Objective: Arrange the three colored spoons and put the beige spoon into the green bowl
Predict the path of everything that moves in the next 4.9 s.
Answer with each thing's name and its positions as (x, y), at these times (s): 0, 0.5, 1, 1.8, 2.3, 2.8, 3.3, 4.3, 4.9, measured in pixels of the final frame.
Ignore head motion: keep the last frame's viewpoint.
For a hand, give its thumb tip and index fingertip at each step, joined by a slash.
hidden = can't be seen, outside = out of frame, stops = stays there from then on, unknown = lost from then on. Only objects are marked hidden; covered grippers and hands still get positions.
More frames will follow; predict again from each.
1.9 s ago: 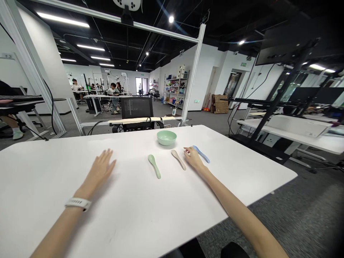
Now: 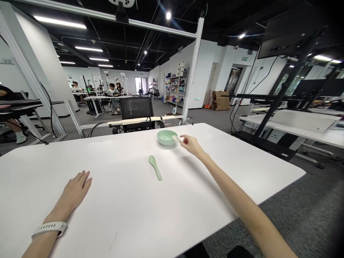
beige spoon: (179, 140) (170, 139) (170, 140) (170, 140) (167, 139) (175, 137) (178, 156) (179, 160) (179, 160)
blue spoon: (203, 153) (203, 153) (203, 153) (203, 153) (203, 153) (203, 153) (203, 153) (153, 166) (150, 168)
left hand: (88, 179)/(88, 173) (89, 180)/(89, 173) (89, 180)/(88, 173) (89, 180)/(88, 173) (90, 180)/(88, 174) (90, 180)/(89, 173) (90, 180)/(89, 173) (149, 171)/(153, 161) (145, 168)/(152, 163)
right hand: (180, 142)/(178, 138) (172, 137)/(171, 137) (183, 144)/(179, 141) (186, 146)/(182, 144) (168, 140)/(169, 140) (176, 138)/(176, 135) (181, 160)/(180, 155) (156, 168)/(156, 167) (159, 166)/(157, 160)

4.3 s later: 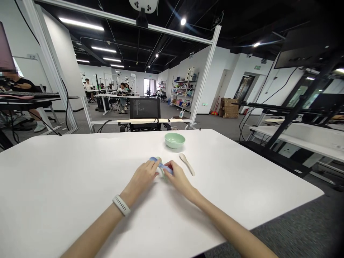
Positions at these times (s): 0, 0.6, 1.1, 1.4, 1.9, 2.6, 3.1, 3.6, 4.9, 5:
green spoon: (161, 168) (164, 164) (206, 156) (206, 157) (207, 157) (209, 157) (209, 157) (209, 158) stops
left hand: (156, 171)/(161, 162) (152, 168)/(159, 163) (159, 169)/(164, 165) (164, 172)/(165, 162) (171, 179)/(167, 165) (170, 179)/(168, 166) (170, 178)/(167, 166) (170, 178)/(168, 165) (97, 173)/(94, 168) (97, 174)/(93, 167)
right hand: (164, 169)/(164, 168) (166, 167)/(164, 162) (207, 158)/(206, 154) (209, 159)/(208, 156) (207, 158)/(208, 162) (210, 158)/(211, 160) (210, 159)/(210, 160) (211, 159)/(210, 160) (190, 158)/(186, 156) (190, 158)/(186, 155)

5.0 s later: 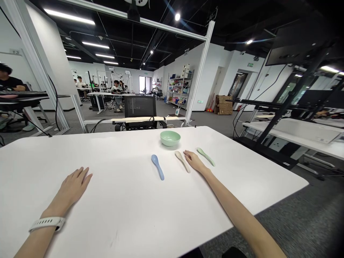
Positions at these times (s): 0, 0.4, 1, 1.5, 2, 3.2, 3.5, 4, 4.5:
beige spoon: (183, 161) (183, 161) (180, 158) (177, 136) (171, 139) (173, 140) (173, 140) (170, 138) (205, 145)
right hand: (185, 155)/(181, 153) (185, 155)/(181, 153) (181, 158)/(181, 154) (180, 139)/(178, 138) (170, 141)/(170, 139) (188, 153)/(184, 151) (178, 137)/(176, 137) (173, 137)/(172, 136) (202, 152)/(206, 152)

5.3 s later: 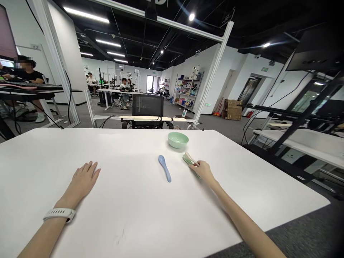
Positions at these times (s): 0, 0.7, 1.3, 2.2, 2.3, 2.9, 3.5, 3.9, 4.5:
beige spoon: (190, 158) (196, 156) (211, 159) (209, 158) (209, 158) (212, 162) (212, 162) (210, 159) (186, 136)
right hand: (191, 165)/(194, 168) (194, 158)/(199, 160) (213, 158)/(213, 162) (209, 157)/(212, 160) (210, 157)/(212, 160) (196, 159)/(193, 154) (195, 160)/(191, 158) (214, 162)/(213, 162) (189, 138)/(189, 141)

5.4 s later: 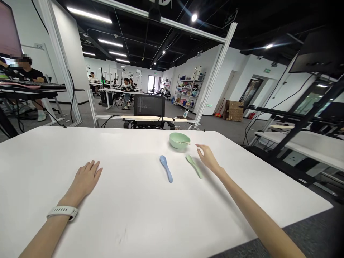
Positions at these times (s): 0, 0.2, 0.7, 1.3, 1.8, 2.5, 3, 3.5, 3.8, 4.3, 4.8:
beige spoon: (183, 143) (183, 143) (183, 143) (181, 141) (204, 148) (211, 158) (212, 158) (214, 161) stops
green spoon: (193, 166) (193, 166) (193, 166) (193, 166) (193, 166) (193, 166) (193, 166) (191, 161) (182, 162) (156, 158) (162, 167)
blue spoon: (166, 168) (166, 168) (166, 168) (166, 168) (166, 168) (166, 168) (166, 168) (166, 168) (166, 168) (163, 161) (169, 162)
left hand: (99, 169)/(97, 163) (99, 170)/(97, 163) (99, 169)/(97, 163) (99, 169)/(97, 163) (99, 169)/(97, 163) (99, 169)/(97, 163) (99, 169)/(97, 163) (103, 167)/(105, 159) (145, 171)/(150, 166) (155, 166)/(162, 163) (161, 165)/(163, 166)
right hand: (197, 149)/(193, 145) (196, 161)/(192, 157) (197, 154)/(192, 152) (183, 141)/(182, 141) (206, 148)/(206, 149) (212, 159)/(212, 163) (214, 161)/(213, 163) (196, 163)/(197, 159) (185, 165)/(185, 156) (163, 165)/(161, 160) (173, 168)/(170, 157)

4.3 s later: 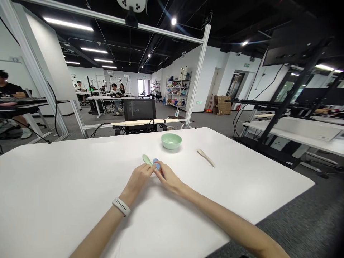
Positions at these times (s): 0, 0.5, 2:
green spoon: (149, 163) (156, 171) (160, 170)
blue spoon: (157, 165) (164, 165) (183, 162)
left hand: (149, 171)/(155, 167) (155, 169)/(157, 169) (168, 181)/(164, 169)
right hand: (156, 169)/(154, 164) (167, 170)/(163, 160) (186, 166)/(184, 157)

